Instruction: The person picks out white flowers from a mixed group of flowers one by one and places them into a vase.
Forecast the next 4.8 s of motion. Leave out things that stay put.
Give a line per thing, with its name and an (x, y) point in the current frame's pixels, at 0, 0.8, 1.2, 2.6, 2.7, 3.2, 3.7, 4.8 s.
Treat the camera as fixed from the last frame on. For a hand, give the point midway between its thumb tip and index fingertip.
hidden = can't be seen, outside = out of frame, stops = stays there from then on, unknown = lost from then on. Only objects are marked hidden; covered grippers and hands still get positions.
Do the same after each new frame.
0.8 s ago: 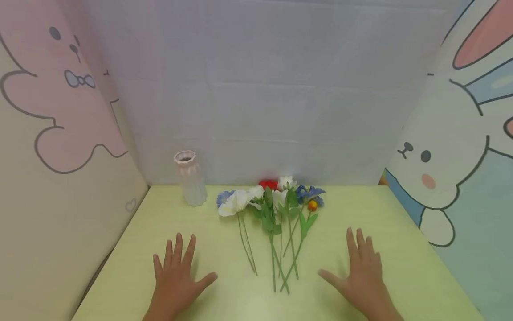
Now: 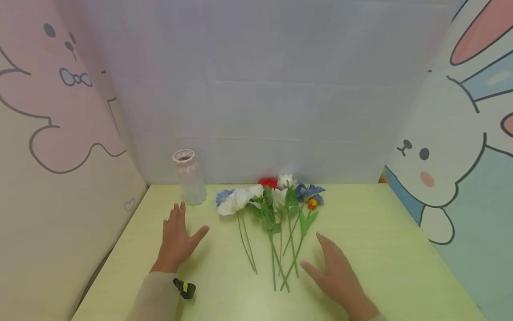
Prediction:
pale pink ribbed vase: (190, 177) (190, 177) (190, 176) (190, 178) (191, 180) (194, 189) (201, 199) (217, 218)
left hand: (193, 214) (186, 185) (185, 170) (189, 170) (189, 173) (193, 185) (198, 195) (216, 214)
right hand: (309, 246) (291, 240) (288, 234) (287, 224) (286, 224) (287, 223) (288, 220) (281, 218)

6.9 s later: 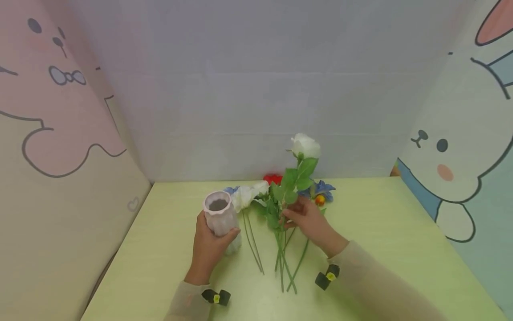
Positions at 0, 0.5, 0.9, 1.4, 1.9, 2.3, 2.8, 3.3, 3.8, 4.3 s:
white rose with leafy stem: (294, 181) (295, 173) (299, 170) (299, 153) (304, 147) (315, 139) (310, 143) (301, 147) (292, 151) (281, 157)
right hand: (283, 208) (281, 197) (282, 192) (279, 174) (280, 164) (290, 152) (281, 155) (273, 161) (264, 167) (254, 175)

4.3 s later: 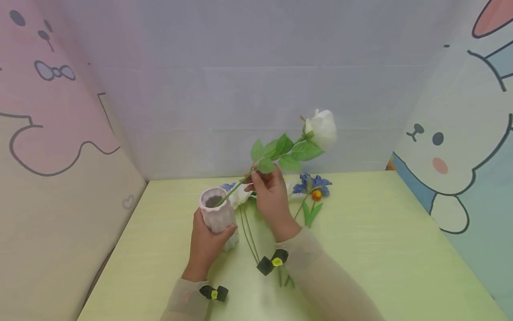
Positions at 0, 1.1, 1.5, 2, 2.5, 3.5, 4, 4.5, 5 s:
white rose with leafy stem: (277, 153) (247, 162) (244, 163) (234, 160) (228, 175) stops
right hand: (251, 171) (230, 182) (228, 184) (223, 185) (221, 189) (246, 192) (257, 209) (254, 214) (248, 225)

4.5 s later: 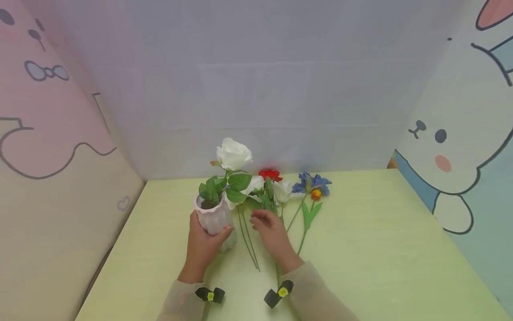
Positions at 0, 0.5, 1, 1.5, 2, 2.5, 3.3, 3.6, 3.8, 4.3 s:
white iris with thin stem: (232, 203) (232, 203) (232, 205) (234, 206) (235, 206) (240, 203) (257, 199) (267, 196) (269, 195) (289, 188)
right hand: (252, 216) (246, 226) (239, 233) (238, 238) (237, 235) (241, 233) (247, 226) (251, 225) (254, 222) (270, 207)

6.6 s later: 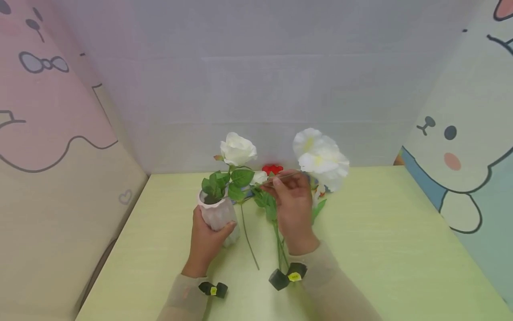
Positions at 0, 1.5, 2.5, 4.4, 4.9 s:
white iris with thin stem: (314, 166) (276, 167) (256, 172) (239, 182) (239, 185)
right hand: (274, 178) (248, 183) (230, 188) (223, 187) (231, 183)

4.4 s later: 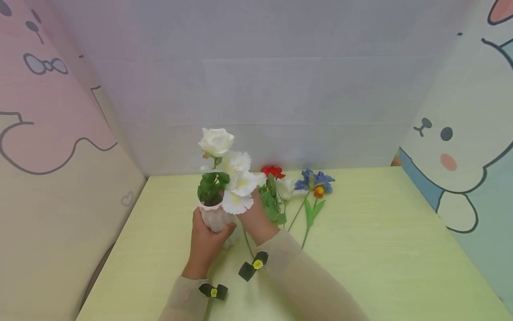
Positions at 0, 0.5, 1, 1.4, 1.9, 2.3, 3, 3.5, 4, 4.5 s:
right hand: (223, 189) (231, 184) (231, 183) (240, 191) (254, 196) (275, 197) (290, 201) (289, 202) (283, 207) (282, 211)

